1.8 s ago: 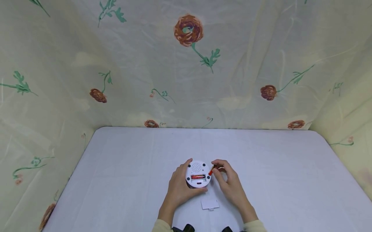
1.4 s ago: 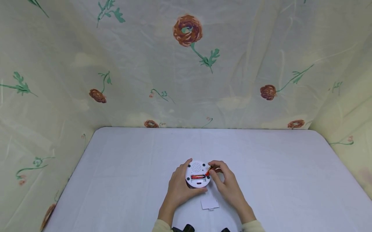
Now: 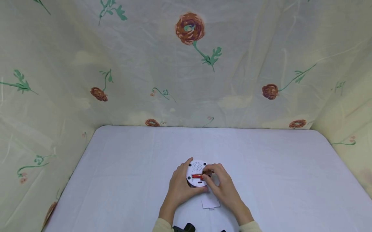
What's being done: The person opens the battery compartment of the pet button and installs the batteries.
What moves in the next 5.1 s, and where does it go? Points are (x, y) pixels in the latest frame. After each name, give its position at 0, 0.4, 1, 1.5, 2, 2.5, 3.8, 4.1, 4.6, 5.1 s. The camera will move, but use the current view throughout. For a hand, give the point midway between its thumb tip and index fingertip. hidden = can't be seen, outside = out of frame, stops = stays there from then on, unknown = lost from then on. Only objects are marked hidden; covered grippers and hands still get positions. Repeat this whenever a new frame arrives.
right hand: (209, 169) (206, 172) (201, 171) (199, 173) (201, 166) stops

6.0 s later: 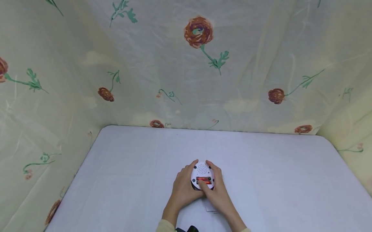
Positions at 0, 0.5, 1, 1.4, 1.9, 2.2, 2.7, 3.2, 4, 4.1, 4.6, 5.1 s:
white battery cover: (212, 207) (212, 207) (212, 207) (215, 205) (214, 206) (212, 204) (212, 195) (210, 189) (207, 187) (207, 186) (205, 183) (204, 182)
right hand: (208, 166) (220, 175) (219, 197) (219, 203) (219, 203) (217, 201) (217, 194) (216, 190) (213, 187) (212, 186) (211, 184) (211, 183)

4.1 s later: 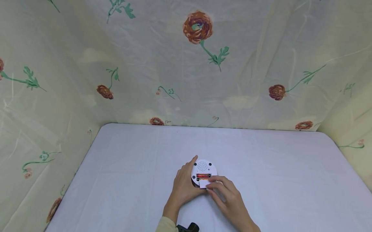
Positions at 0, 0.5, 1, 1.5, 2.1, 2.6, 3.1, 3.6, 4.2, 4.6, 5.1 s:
white battery cover: (207, 184) (205, 181) (205, 180) stops
right hand: (213, 184) (212, 181) (211, 180) (211, 179) (209, 178) (209, 178) (211, 170) (213, 166) stops

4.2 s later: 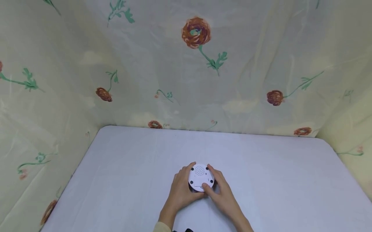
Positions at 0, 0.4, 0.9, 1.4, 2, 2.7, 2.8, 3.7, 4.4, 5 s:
white battery cover: (201, 182) (201, 182) (201, 182) (201, 179) (198, 173) (200, 171) hidden hidden hidden hidden
right hand: (210, 170) (210, 170) (211, 170) (215, 166) (212, 174) (213, 174) (213, 174) (213, 174) (210, 179) (209, 178)

